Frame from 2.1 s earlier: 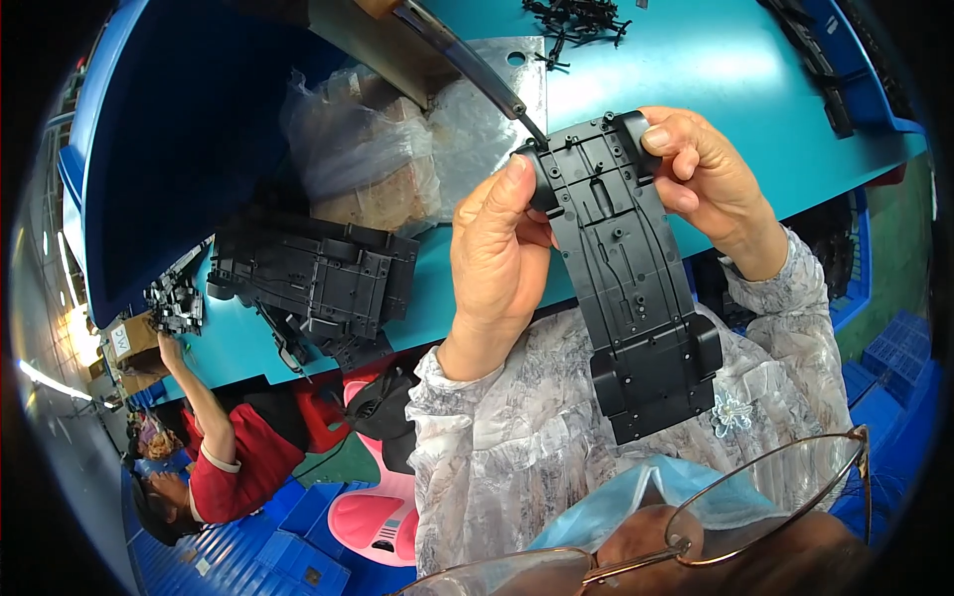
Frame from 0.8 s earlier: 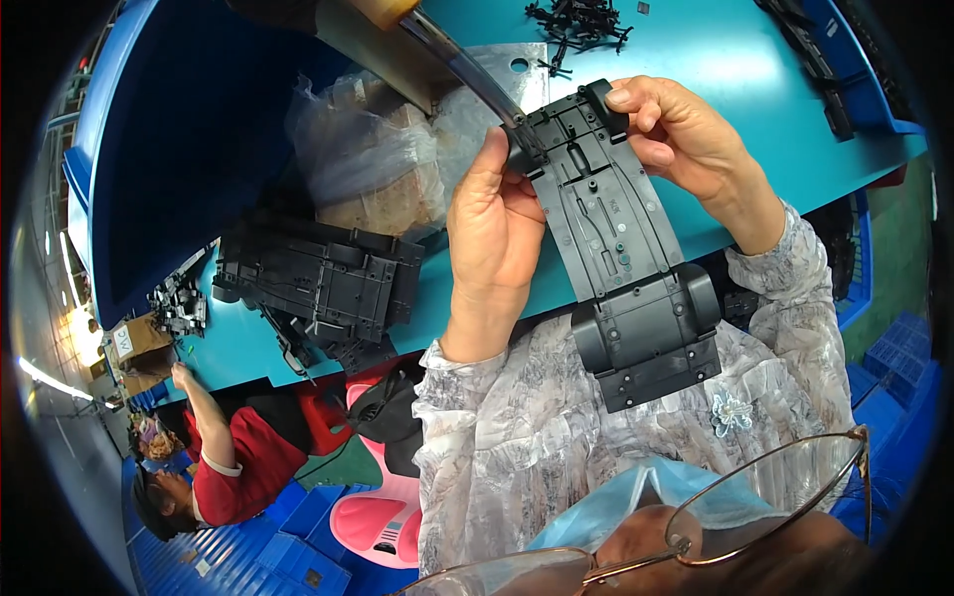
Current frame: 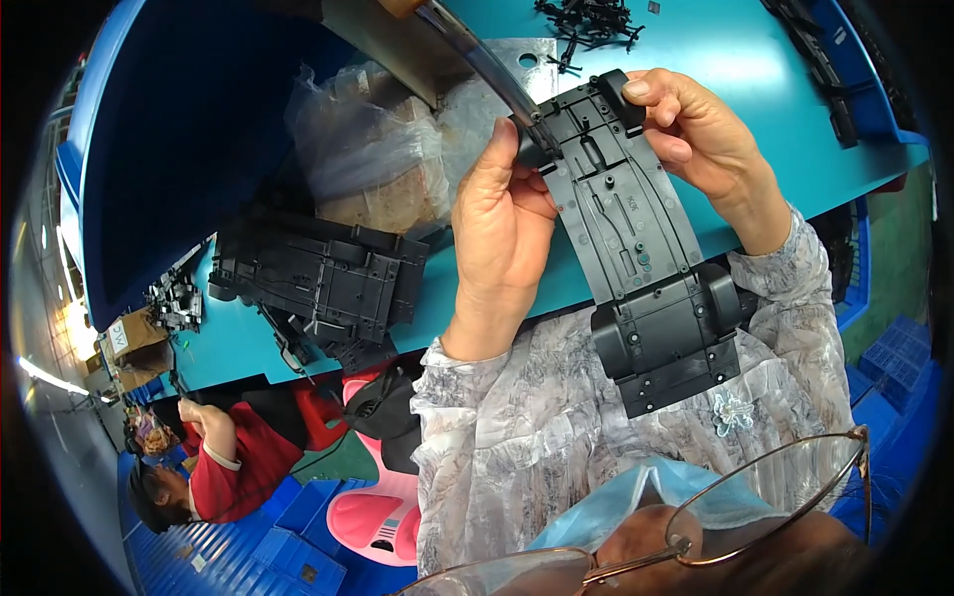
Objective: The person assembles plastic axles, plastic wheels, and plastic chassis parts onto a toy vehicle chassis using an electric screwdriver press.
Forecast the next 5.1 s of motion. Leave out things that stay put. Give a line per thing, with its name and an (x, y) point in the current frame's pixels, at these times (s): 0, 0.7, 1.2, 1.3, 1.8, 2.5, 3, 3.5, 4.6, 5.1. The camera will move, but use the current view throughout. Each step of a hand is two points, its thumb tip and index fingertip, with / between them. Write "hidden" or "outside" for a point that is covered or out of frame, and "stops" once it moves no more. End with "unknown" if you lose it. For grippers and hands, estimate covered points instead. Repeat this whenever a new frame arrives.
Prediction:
black plastic toy chassis: (628, 232) (634, 233) (638, 238) (638, 237) (628, 235) (521, 331) (317, 273) stops
black plastic toy chassis: (818, 63) (818, 63) (818, 63) (818, 63) (818, 63) (818, 63) (818, 63) (818, 63) (693, 204) (639, 266)
left hand: (509, 138)/(537, 124) (490, 133)/(539, 121) (486, 132)/(545, 121) (480, 129)/(544, 119) (507, 146)/(540, 133) (366, 328)/(376, 307) (203, 323)/(212, 307) (216, 346)/(214, 327) (621, 274)/(633, 267) (621, 241)/(641, 182)
right hand: (636, 87)/(657, 111) (636, 86)/(666, 109) (639, 86)/(672, 111) (640, 86)/(672, 111) (636, 98)/(655, 117) (599, 168)/(577, 188) (604, 177)/(584, 191) (808, 74)/(814, 59) (770, 225)/(773, 167) (673, 201)/(664, 170)

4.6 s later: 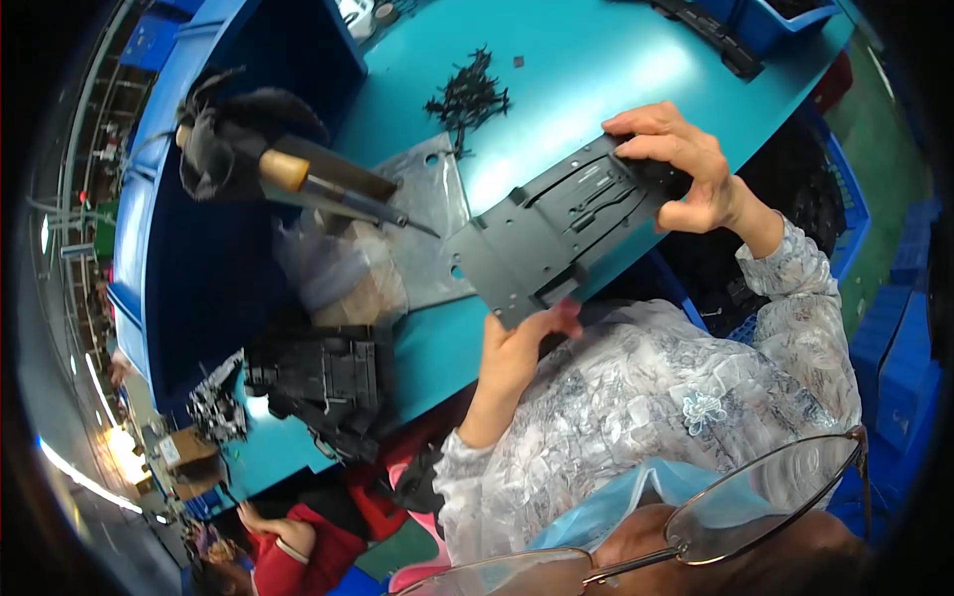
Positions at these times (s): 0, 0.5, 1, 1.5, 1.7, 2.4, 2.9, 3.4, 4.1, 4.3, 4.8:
black plastic toy chassis: (566, 223) (549, 293) (539, 290) (537, 289) (542, 287) (542, 287) (544, 293) stops
small black plastic axle: hidden hidden (491, 100) (517, 100) (519, 96) (511, 138) (517, 224) stops
small black plastic axle: hidden hidden hidden hidden hidden (526, 152) (544, 120) stops
left hand: (550, 305)/(564, 295) (529, 279)/(541, 223) (500, 252)/(499, 228) (504, 250)/(502, 227) (508, 247)/(506, 226) (513, 247)/(507, 225) (523, 252)/(508, 226) (537, 255)/(519, 223) (544, 258)/(523, 226) stops
right hand: (667, 202)/(632, 151) (573, 226)/(545, 207) (513, 96)/(512, 87) (535, 75)/(517, 77) (542, 87)/(533, 83) (539, 141)/(530, 136) (549, 224)/(533, 212) (543, 216)/(516, 206) (540, 229)/(520, 216) stops

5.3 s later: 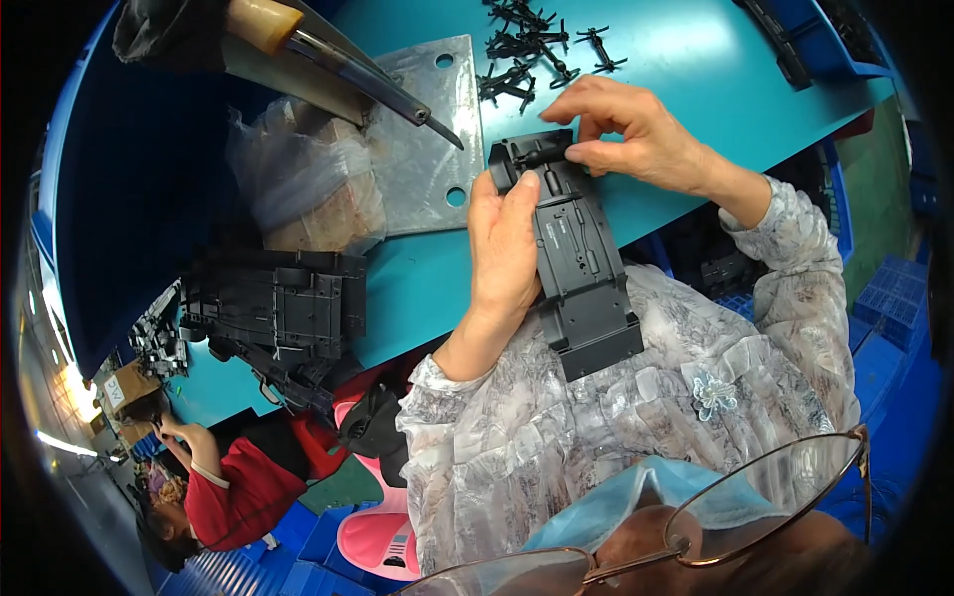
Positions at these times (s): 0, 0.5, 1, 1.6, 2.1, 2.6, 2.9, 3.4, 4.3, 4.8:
black plastic toy chassis: (572, 250) (576, 251) (574, 253) (574, 257) (589, 240) (626, 208) (607, 216) (581, 207) (546, 273) (533, 272)
left hand: (538, 175)/(546, 167) (537, 176)/(542, 168) (533, 176)/(541, 165) (533, 181)/(537, 169) (548, 149)/(550, 134) (546, 159)/(518, 123) (536, 190)/(512, 150) (502, 186)/(500, 165) (417, 212)/(440, 195) (407, 221)/(421, 196)
right hand: (577, 156)/(562, 136) (580, 156)/(567, 146) (587, 171)/(574, 144) (589, 179)/(577, 162) (582, 185)/(570, 127) (591, 136)/(563, 137) (576, 149)/(545, 149) (567, 123)/(550, 152) (519, 145)/(516, 155) (509, 143)/(496, 149)

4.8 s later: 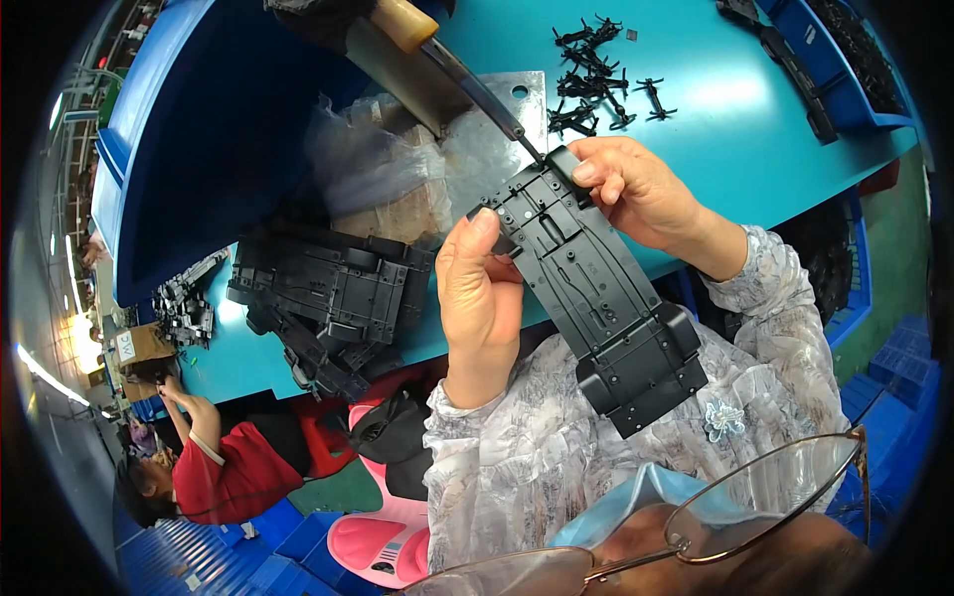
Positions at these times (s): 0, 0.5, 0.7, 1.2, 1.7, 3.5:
right hand: (580, 170)/(568, 175) (583, 166)/(567, 169) (586, 166)/(567, 171) (588, 167)/(563, 177) (588, 175)/(568, 180) (574, 167)/(587, 176)

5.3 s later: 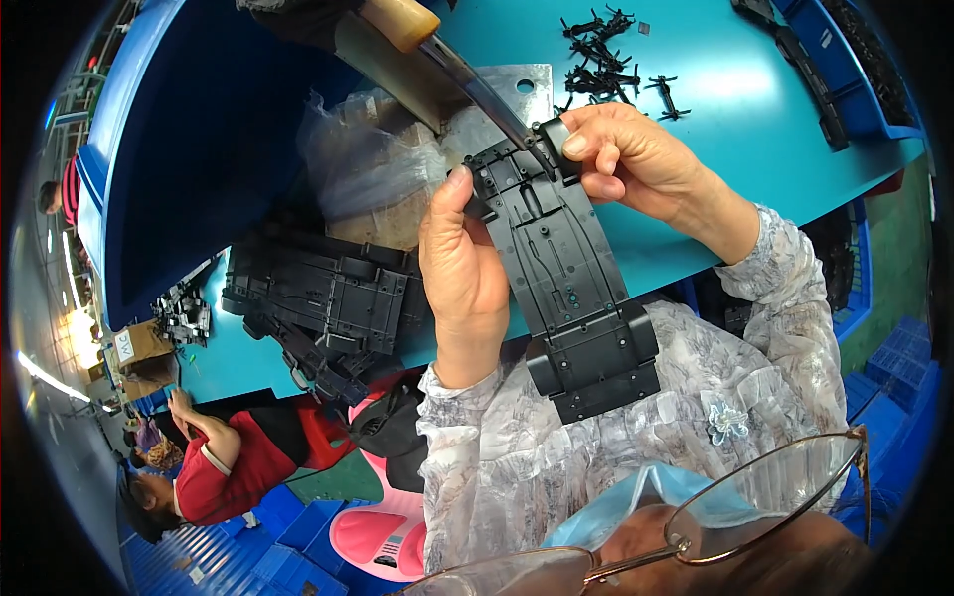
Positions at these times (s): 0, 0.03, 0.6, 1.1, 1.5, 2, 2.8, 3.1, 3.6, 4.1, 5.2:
black plastic toy chassis: (560, 265) (561, 265) (557, 265) (555, 267) (553, 267) (599, 272) (633, 280) stops
right hand: (569, 146)/(603, 154) (570, 146)/(604, 154) (568, 146)/(600, 155) (569, 146)/(598, 159) (568, 149)/(596, 158) (597, 152)/(615, 168) (642, 158)/(658, 165) (645, 161)/(653, 162) (646, 159)/(638, 157) (649, 158)/(635, 153) (645, 158)/(629, 151)

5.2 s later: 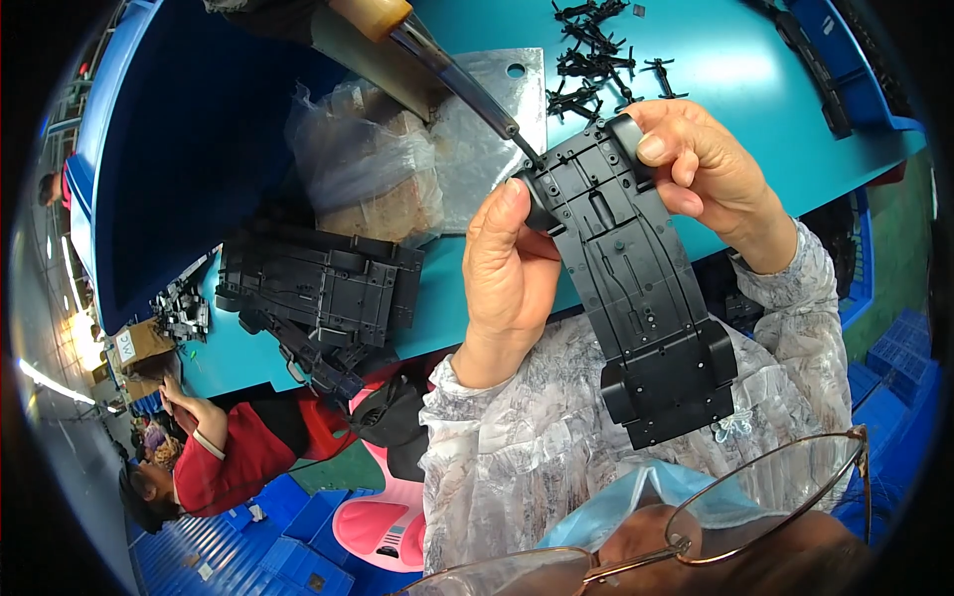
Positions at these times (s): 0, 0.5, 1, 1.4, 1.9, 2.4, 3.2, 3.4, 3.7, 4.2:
black plastic toy chassis: (630, 277) (621, 262) (618, 237) (615, 234) (615, 235) (620, 237) stops
left hand: (502, 189)/(548, 174) (504, 176)/(534, 168) (494, 151)/(510, 140) stops
right hand: (643, 145)/(627, 137) (627, 135)/(624, 137) (616, 97)/(643, 120) (617, 95)/(633, 114) (617, 93)/(637, 116) (621, 92)/(625, 110) (624, 91)/(634, 115) (623, 91)/(629, 111) (625, 90)/(628, 110) (621, 91)/(643, 117)

